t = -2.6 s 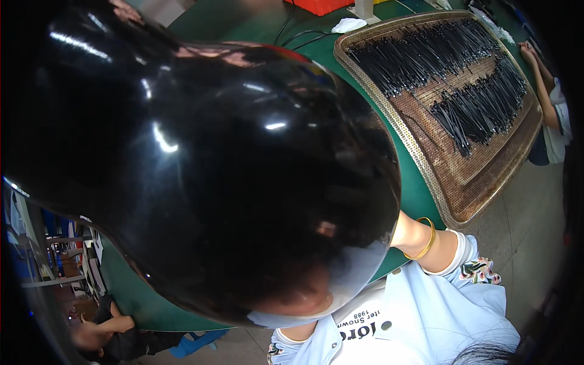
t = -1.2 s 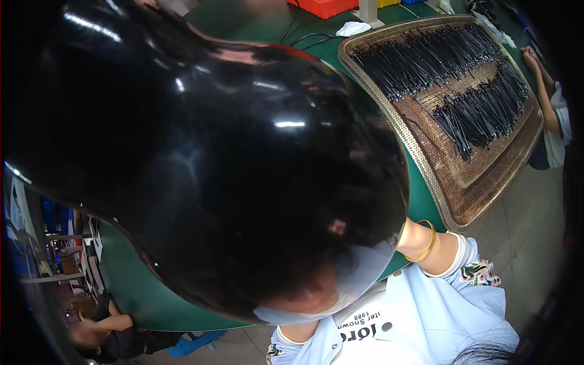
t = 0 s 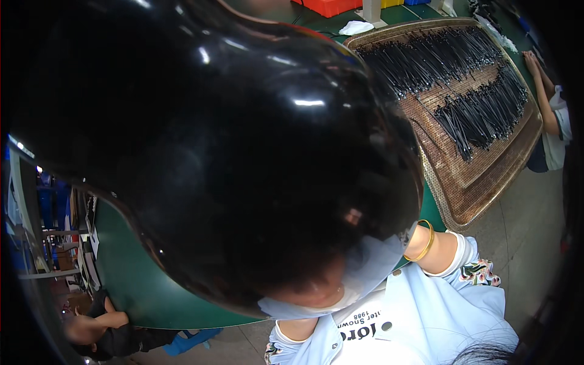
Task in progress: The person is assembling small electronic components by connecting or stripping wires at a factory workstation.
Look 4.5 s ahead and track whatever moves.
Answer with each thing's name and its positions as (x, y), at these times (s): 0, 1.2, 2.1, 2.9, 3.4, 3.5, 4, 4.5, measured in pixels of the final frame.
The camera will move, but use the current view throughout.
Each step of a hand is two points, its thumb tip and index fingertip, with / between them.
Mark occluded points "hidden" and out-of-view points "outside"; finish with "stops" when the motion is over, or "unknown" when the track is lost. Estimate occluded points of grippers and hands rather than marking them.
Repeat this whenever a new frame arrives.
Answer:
left hand: (322, 242)/(317, 242) (311, 241)/(315, 234) (312, 239)/(311, 238) (325, 239)/(316, 232) (328, 238)/(320, 233) (328, 237)/(323, 233) (309, 239)/(306, 237) (316, 240)/(313, 241)
right hand: (332, 234)/(316, 230) (326, 229)/(316, 235) (328, 230)/(315, 229) (335, 228)/(325, 226) (332, 246)/(322, 222) (334, 239)/(327, 224) (335, 230)/(326, 219) (334, 237)/(319, 222)

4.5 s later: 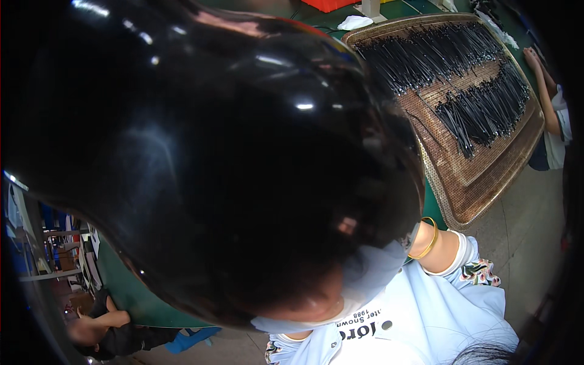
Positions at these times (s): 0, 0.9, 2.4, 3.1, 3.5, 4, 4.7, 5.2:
right hand: (332, 238)/(317, 222) (332, 229)/(323, 219) (328, 244)/(317, 229) (333, 234)/(319, 230) (329, 232)/(322, 231) (329, 236)/(320, 232) (331, 218)/(322, 210) (328, 218)/(318, 209)

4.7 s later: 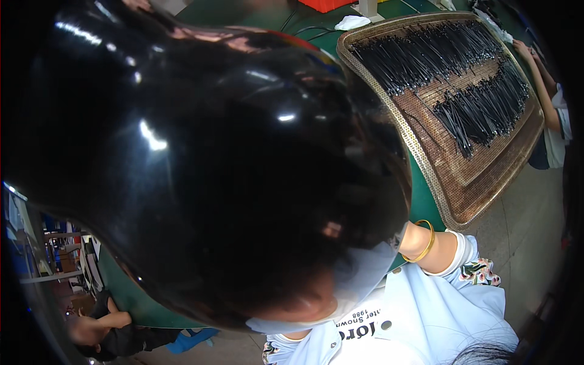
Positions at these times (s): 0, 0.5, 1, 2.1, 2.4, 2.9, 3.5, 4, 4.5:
right hand: (330, 217)/(321, 210) (327, 217)/(317, 209) (328, 244)/(319, 227) (334, 232)/(323, 227) (331, 232)/(320, 226) (332, 233)/(322, 230) (331, 239)/(319, 228) (331, 238)/(322, 228) (332, 228)/(318, 226)

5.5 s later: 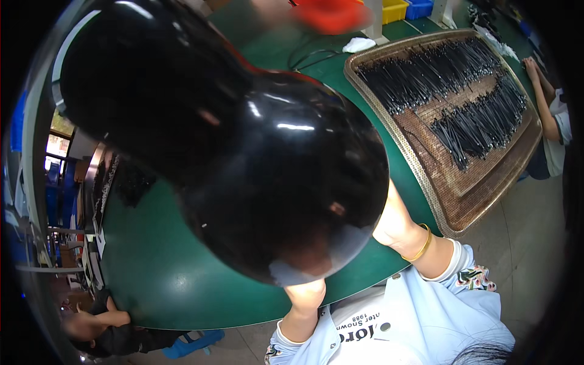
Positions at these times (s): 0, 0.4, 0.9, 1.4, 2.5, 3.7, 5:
left hand: (318, 242)/(315, 230) (271, 230)/(275, 216) (157, 265)/(147, 264) (244, 101)/(244, 97) (216, 148)/(217, 145) (239, 170)/(233, 166) (238, 173)/(235, 169)
right hand: (353, 183)/(338, 177) (374, 156)/(356, 137) (381, 159)/(365, 140) (410, 219)/(404, 184) (415, 222)/(403, 208) (409, 2)/(409, 6) (402, 1)/(404, 1)

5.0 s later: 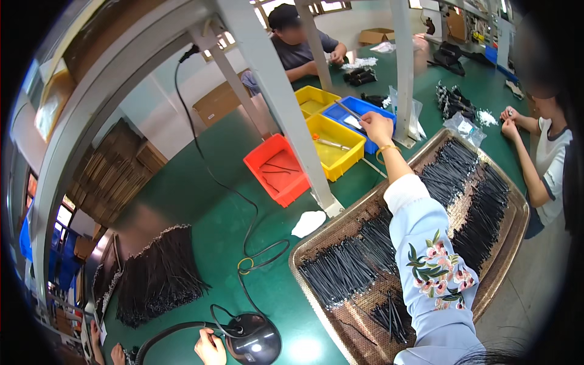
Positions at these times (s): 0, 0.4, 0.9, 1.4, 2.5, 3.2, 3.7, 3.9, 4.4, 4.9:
small steel ruler: (351, 112) (352, 100) (329, 327) outside hidden hidden hidden hidden hidden hidden
left hand: (215, 337)/(212, 333) (214, 335)/(211, 333) (213, 337)/(212, 330) outside outside outside outside outside outside outside
right hand: (364, 124)/(366, 122) (360, 112)/(355, 112) (365, 322)/(357, 324) outside outside outside outside outside outside outside

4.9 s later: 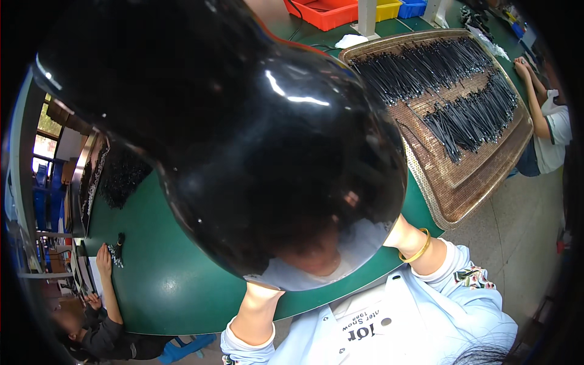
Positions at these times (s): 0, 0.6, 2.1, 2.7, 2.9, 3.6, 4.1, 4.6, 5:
left hand: (294, 236)/(295, 225) (280, 249)/(260, 231) (284, 248)/(256, 228) (285, 249)/(253, 226) (283, 252)/(251, 229) (285, 240)/(274, 225) (288, 267)/(265, 240) (272, 270)/(257, 237) (269, 264)/(262, 218)
right hand: (346, 202)/(330, 185) (333, 214)/(316, 199) (333, 222)/(316, 214) (330, 221)/(314, 212) (330, 221)/(313, 212) (334, 221)/(317, 214) (333, 223)/(318, 215) (332, 227)/(318, 219) (330, 237)/(319, 226)

